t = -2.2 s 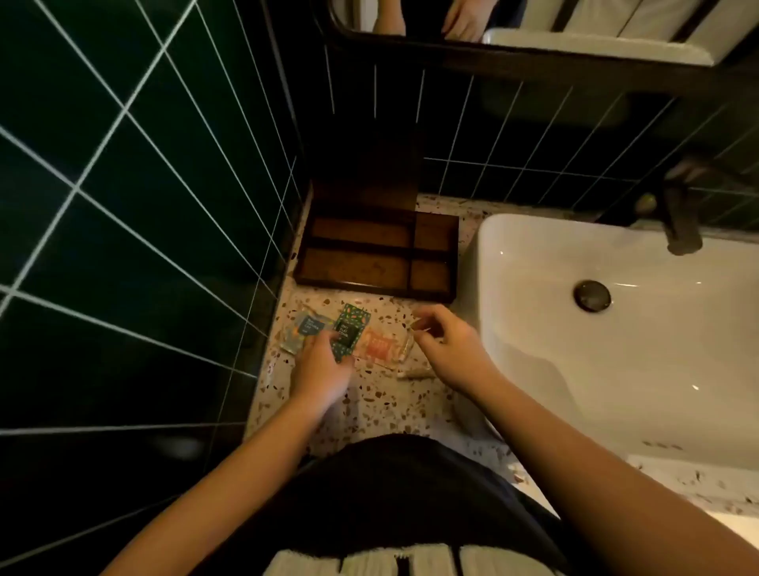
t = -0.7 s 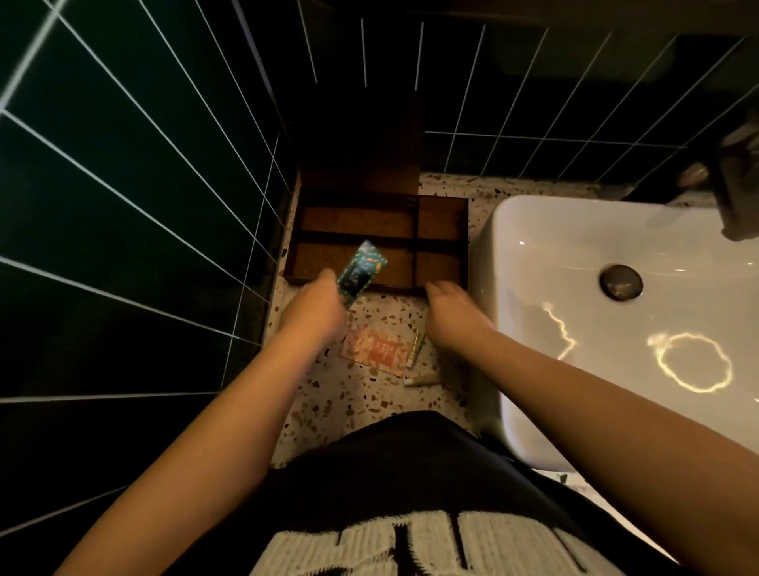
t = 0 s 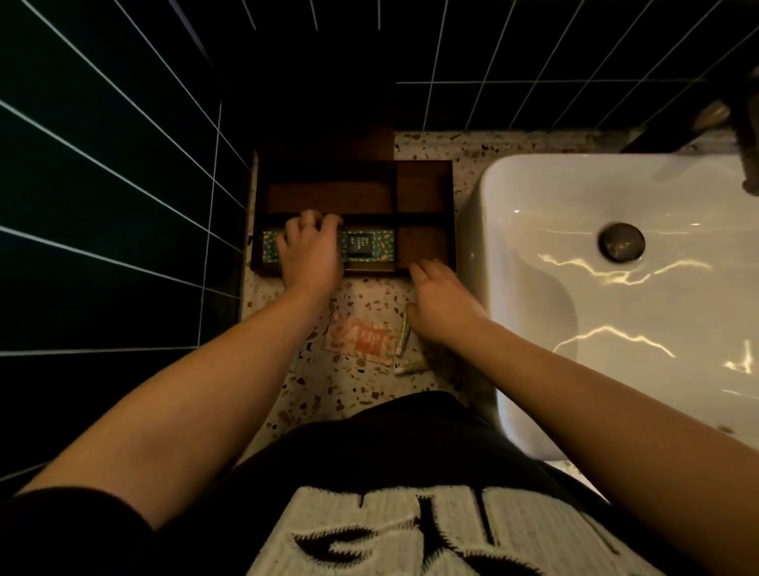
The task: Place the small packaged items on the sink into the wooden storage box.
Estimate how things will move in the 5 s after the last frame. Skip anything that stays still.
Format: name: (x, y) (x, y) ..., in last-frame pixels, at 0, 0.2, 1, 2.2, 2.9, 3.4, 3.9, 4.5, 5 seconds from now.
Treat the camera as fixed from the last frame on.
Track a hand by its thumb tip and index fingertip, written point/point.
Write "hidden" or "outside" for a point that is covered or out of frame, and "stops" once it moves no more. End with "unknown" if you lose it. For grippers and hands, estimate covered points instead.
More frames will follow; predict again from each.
blue sachet: (274, 328) (274, 328) hidden (291, 286) (289, 241) (288, 241) (287, 236) (284, 243) (284, 243)
orange sachet: (361, 338) (361, 338) (356, 339) (349, 275) (328, 242) (327, 251) stops
left hand: (331, 254)/(335, 222) (352, 258)/(339, 252) (305, 306)/(294, 287) (277, 287)/(286, 291) (277, 241)/(281, 210) (286, 251)/(274, 219) (295, 257)/(296, 232) (357, 301)/(360, 289) (407, 368)/(401, 354)
right hand: (411, 303)/(415, 258) (409, 304)/(415, 258) (375, 327)/(367, 301) (364, 282)/(358, 277) (350, 234)/(334, 223) (353, 247)/(343, 230) (345, 260)/(341, 253) (404, 289)/(394, 275) (421, 332)/(408, 317)

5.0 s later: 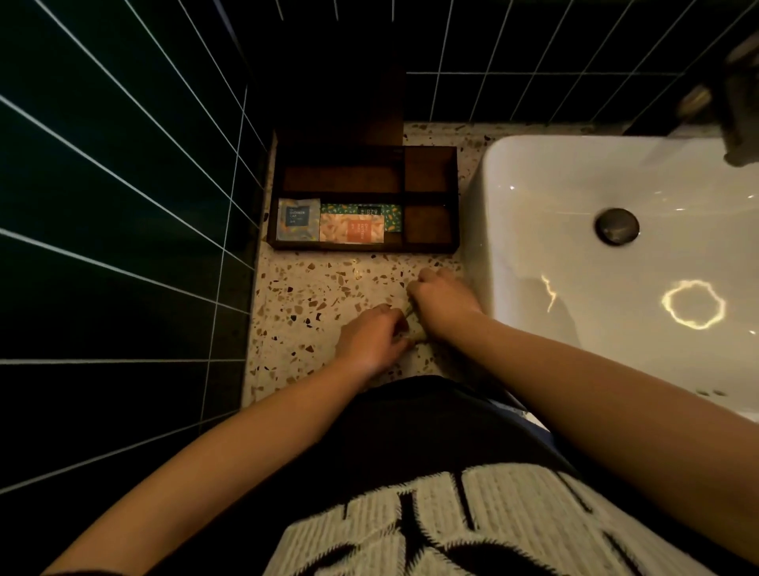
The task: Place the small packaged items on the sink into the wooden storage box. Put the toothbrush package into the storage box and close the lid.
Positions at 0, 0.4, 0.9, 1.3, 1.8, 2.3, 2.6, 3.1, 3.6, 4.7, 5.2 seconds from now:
small cream tube: (410, 311) (411, 312) (418, 247) (410, 208) (397, 216) (396, 225) stops
small cream tube: (414, 337) (408, 338) (392, 298) (376, 230) (388, 223) stops
left hand: (411, 337)/(406, 325) (400, 339)/(396, 330) (382, 294)/(379, 289) (365, 208)/(368, 203) (379, 203)/(383, 199) (374, 214)/(378, 205) (383, 212)/(386, 211) (434, 247)/(441, 244) (616, 254)/(631, 251) outside outside
right hand: (426, 304)/(413, 291) (432, 307)/(422, 298) (417, 247)/(420, 244) (412, 189)/(412, 188) (398, 198)/(407, 190) (404, 212)/(406, 202) (417, 212)/(418, 203) (501, 281)/(497, 273) (703, 297)/(698, 290) outside outside

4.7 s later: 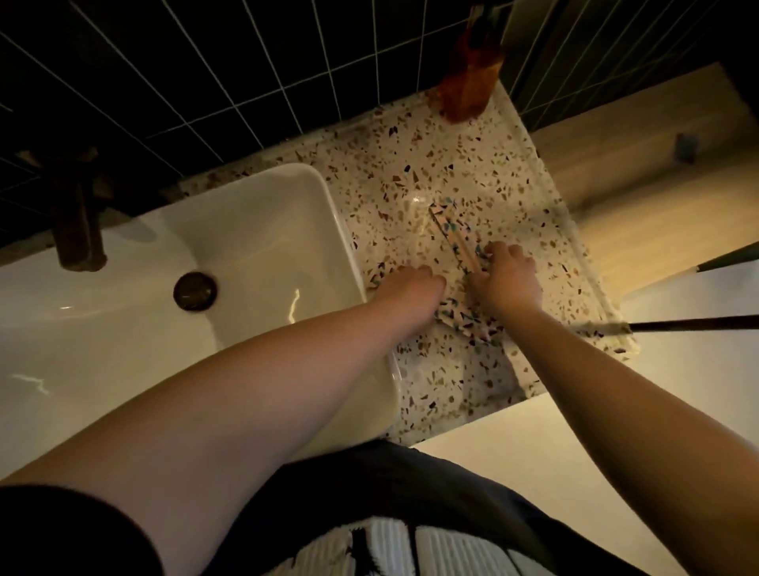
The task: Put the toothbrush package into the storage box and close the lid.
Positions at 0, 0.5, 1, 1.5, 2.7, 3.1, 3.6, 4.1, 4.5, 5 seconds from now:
patterned toothbrush package: (445, 311) (445, 317) (369, 334) outside outside outside outside outside outside outside
patterned toothbrush package: (466, 255) (482, 253) (483, 196) (70, 343) outside outside outside outside outside outside
left hand: (423, 303)/(433, 289) (424, 299)/(430, 287) (388, 275)/(414, 265) (58, 437)/(62, 421) outside outside outside outside outside outside
right hand: (476, 274)/(491, 252) (480, 278)/(490, 285) (482, 208)/(479, 244) (127, 345)/(164, 374) outside outside outside outside outside outside

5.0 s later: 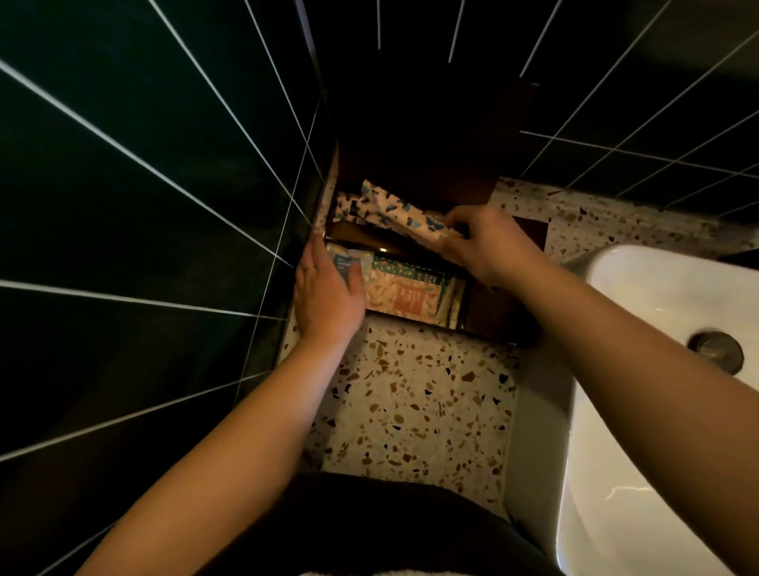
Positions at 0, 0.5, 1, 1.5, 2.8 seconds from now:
patterned toothbrush package: (427, 228) (397, 232) (393, 234) (397, 235) (408, 243)
dark wooden box lid: (425, 133) (425, 133) (425, 133) (425, 133) (412, 167)
left hand: (356, 261)/(315, 231) (363, 269)/(314, 235) (364, 270)/(314, 236) (365, 269)/(315, 235) (311, 134)/(331, 137)
right hand: (438, 234)/(439, 216) (409, 230)/(409, 216) (413, 237)/(408, 214) (423, 247)/(413, 238) (522, 198)/(506, 187)

